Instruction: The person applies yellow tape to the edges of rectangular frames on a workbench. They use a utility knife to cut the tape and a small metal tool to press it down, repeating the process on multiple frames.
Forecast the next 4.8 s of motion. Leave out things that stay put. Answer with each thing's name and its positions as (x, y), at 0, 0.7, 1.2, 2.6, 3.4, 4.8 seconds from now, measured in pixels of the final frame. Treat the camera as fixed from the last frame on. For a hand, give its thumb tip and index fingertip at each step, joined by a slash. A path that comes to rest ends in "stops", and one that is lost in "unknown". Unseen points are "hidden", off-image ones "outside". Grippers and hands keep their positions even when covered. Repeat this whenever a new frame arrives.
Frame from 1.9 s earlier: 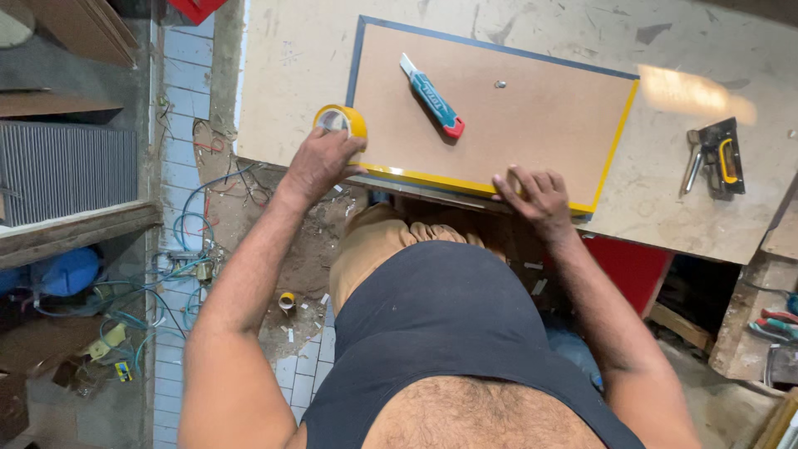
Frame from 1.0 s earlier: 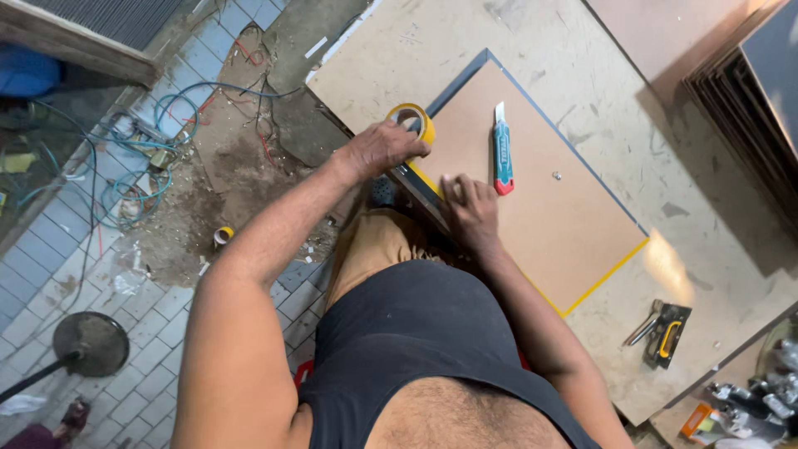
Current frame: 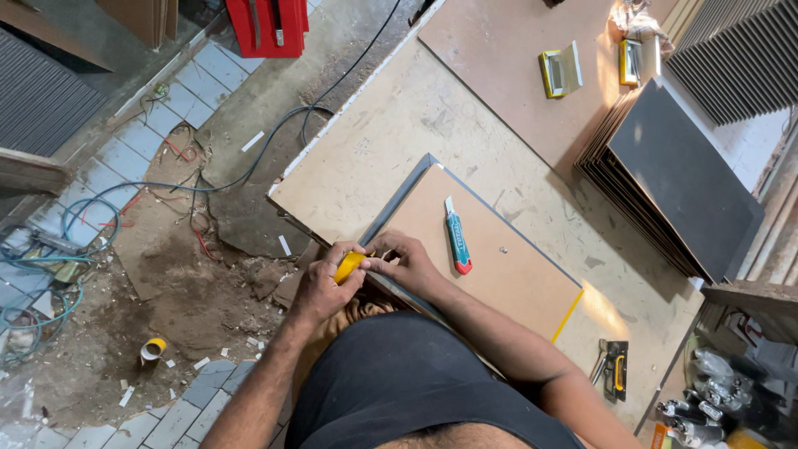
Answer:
roll of yellow tape: (348, 266) (374, 273) (379, 278) (335, 281) (335, 287) (296, 283)
teal and red utility knife: (456, 237) (456, 237) (456, 237) (456, 237) (426, 274) (417, 268)
left hand: (362, 269)/(356, 249) (390, 281)/(376, 241) (392, 282)/(376, 248) (353, 278)/(342, 268) (354, 284)/(339, 277) (321, 284)/(302, 272)
right hand: (366, 263)/(368, 252) (402, 269)/(393, 245) (410, 246)/(418, 243) (424, 188)/(429, 178) (414, 281)/(433, 263) (407, 292)/(409, 272)

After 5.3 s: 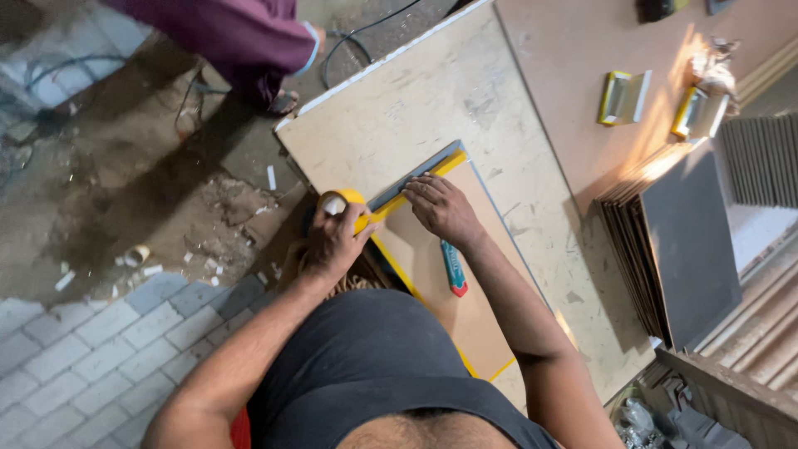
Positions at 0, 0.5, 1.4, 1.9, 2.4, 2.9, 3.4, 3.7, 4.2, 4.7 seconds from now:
roll of yellow tape: (340, 208) (345, 184) (379, 189) (493, 268) (463, 221) (461, 158) (461, 160) (458, 160) (454, 163) (483, 139)
teal and red utility knife: (453, 264) (453, 264) (451, 256) (435, 261) stops
left hand: (376, 228)/(363, 213) (377, 201)/(364, 189) (396, 195)/(382, 177) (494, 281)/(492, 265) (463, 247)/(466, 226) (457, 174)/(457, 160) (458, 172)/(454, 162) (454, 169)/(452, 160) (452, 163)/(448, 160) (478, 165)/(493, 154)
right hand: (415, 204)/(406, 192) (417, 184)/(413, 168) (444, 269)/(473, 245) (492, 272)/(495, 267) (522, 310)/(519, 312) (531, 295)/(529, 300) (528, 295)/(526, 299) (527, 296)/(532, 302) (463, 243)/(508, 251) (489, 267)/(526, 288)

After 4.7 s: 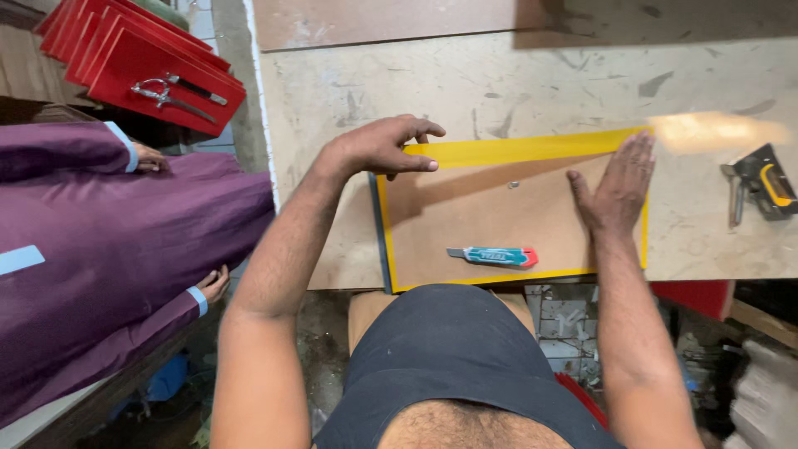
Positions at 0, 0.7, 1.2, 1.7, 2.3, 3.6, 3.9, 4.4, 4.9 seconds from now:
roll of yellow tape: (405, 156) (361, 167) (362, 168) (366, 166) (368, 157) (334, 156) (329, 145) stops
teal and red utility knife: (495, 256) (495, 256) (495, 256) (495, 256) (458, 229) (450, 230) (459, 230) stops
left hand: (429, 168)/(434, 132) (372, 178)/(370, 172) (370, 180)/(370, 172) (376, 182)/(368, 170) (375, 172)/(368, 160) (354, 161)/(353, 133) (421, 181)/(418, 163) (409, 168)/(406, 159) (406, 163)/(401, 158)
right hand: (568, 172)/(635, 136) (569, 168)/(637, 128) (568, 166)/(634, 127) (360, 225)/(407, 166) (445, 237)/(455, 234) (436, 229)/(452, 198) (434, 196)/(435, 165) (620, 145)/(624, 133) (433, 172)/(420, 157)

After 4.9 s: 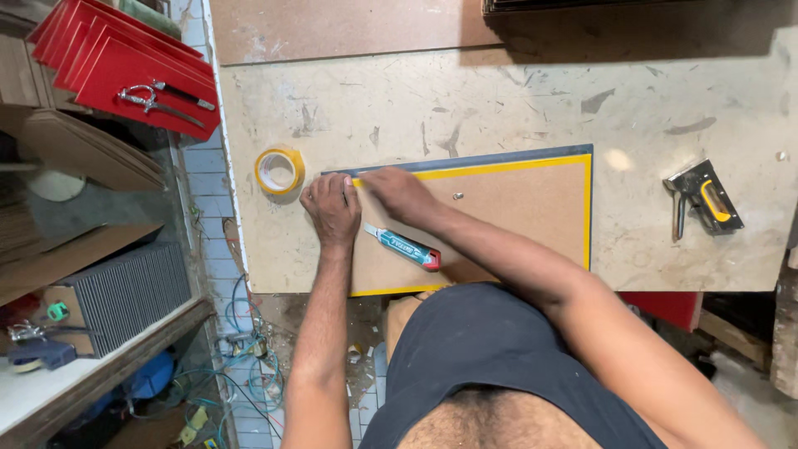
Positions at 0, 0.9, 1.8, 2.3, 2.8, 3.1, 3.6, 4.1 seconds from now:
rectangular picture frame with brown backing: (464, 222) (464, 222) (464, 222) (444, 264) (464, 229) (521, 191) (578, 174) (572, 175)
teal and red utility knife: (405, 247) (462, 221) (669, 108) stops
left hand: (350, 181)/(346, 176) (550, 253)/(525, 216) (520, 299)/(523, 278) (518, 322)/(510, 298) (598, 254)/(608, 222) (723, 193)/(743, 168) (790, 164)/outside (789, 160)/outside
right hand: (376, 190)/(363, 175) (698, 257)/(718, 251) unknown

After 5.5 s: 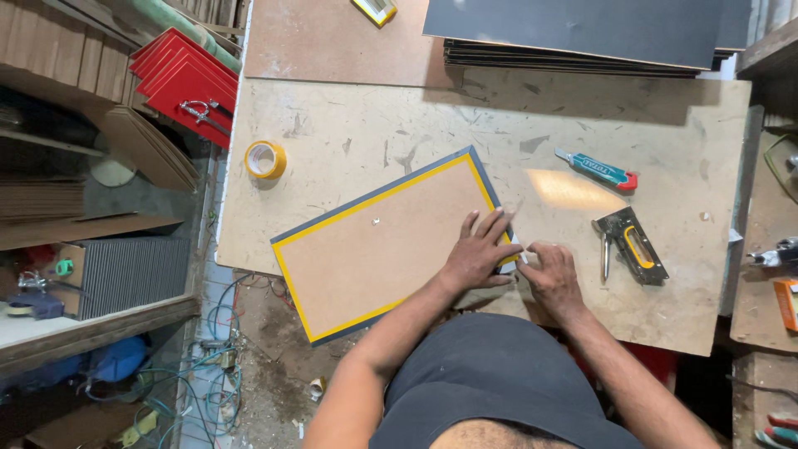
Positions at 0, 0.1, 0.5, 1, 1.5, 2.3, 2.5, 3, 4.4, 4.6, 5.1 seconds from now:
rectangular picture frame with brown backing: (389, 246) (391, 244) (401, 236) (401, 236) (401, 236) (409, 245) (377, 284) (506, 312) (495, 264) (499, 261) (559, 364)
black and yellow staple gun: (631, 246) (631, 246) (627, 238) (587, 282) (554, 276) (638, 255) stops
white cardboard corner protector: (514, 259) (518, 258) (530, 252) (530, 252) (530, 252) (594, 241) (630, 236) (741, 218) hidden hidden outside
white cardboard corner protector: hidden hidden hidden hidden hidden hidden hidden hidden (676, 205) (708, 214) outside
left hand: (508, 281)/(516, 246) (514, 277)/(521, 250) (520, 268)/(519, 251) (528, 266)/(525, 248) (531, 264)/(527, 248) (319, 300)/(297, 291) (350, 309)/(315, 292) (531, 348)/(514, 335) (751, 270)/(780, 245) (759, 273)/(793, 249) outside
right hand: (530, 271)/(521, 262) (530, 273)/(521, 262) (595, 259)/(635, 236) (582, 285)/(598, 288) (543, 275)/(562, 281) (527, 270)/(523, 245) (517, 238)/(506, 216) outside (710, 209)/(763, 178) (727, 232)/outside outside/(781, 438)

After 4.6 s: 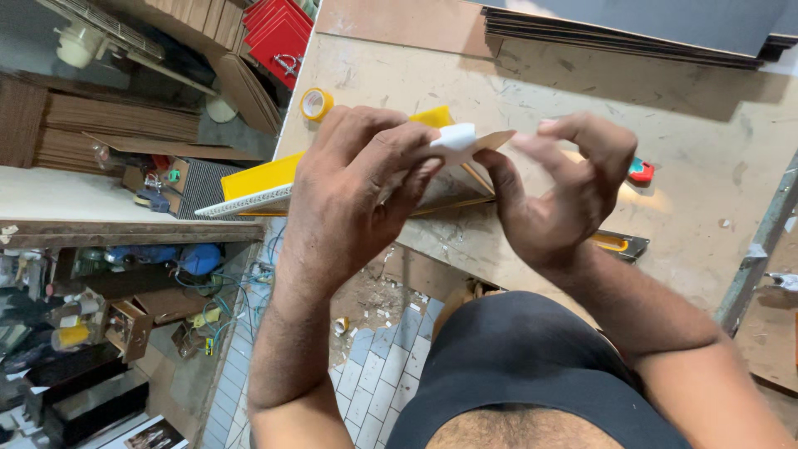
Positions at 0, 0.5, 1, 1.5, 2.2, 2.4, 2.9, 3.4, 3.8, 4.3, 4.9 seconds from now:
rectangular picture frame with brown backing: (355, 172) (382, 259) (380, 196) (377, 182) (384, 173) (384, 173) (387, 177) (357, 166) (390, 167) (434, 130) (469, 155)
black and yellow staple gun: (615, 244) (615, 244) (615, 244) (615, 244) (489, 223) (501, 230) (598, 249) stops
white cardboard corner protector: hidden (459, 185) (370, 102) hidden hidden hidden hidden hidden hidden hidden hidden
white cardboard corner protector: (459, 138) (474, 338) (463, 245) (466, 224) (472, 213) (472, 213) (478, 225) (495, 201) (530, 207) (578, 174) hidden
left hand: (439, 163)/(426, 133) (414, 349)/(427, 310) (409, 282)/(411, 249) (465, 235)/(461, 214) (471, 223)/(465, 211) (471, 223)/(464, 209) (373, 209)/(344, 211) (384, 176)/(371, 179) (409, 174)/(395, 179) (530, 199)/(520, 177) (582, 192)/(582, 163)
right hand: (477, 157)/(517, 137) (470, 370)/(481, 315) (479, 258)/(471, 252) (482, 234)/(471, 220) (487, 233)/(507, 234) (482, 231)/(502, 232) (469, 244)/(469, 211) (526, 212)/(523, 181) outside outside (651, 197)/(659, 190)

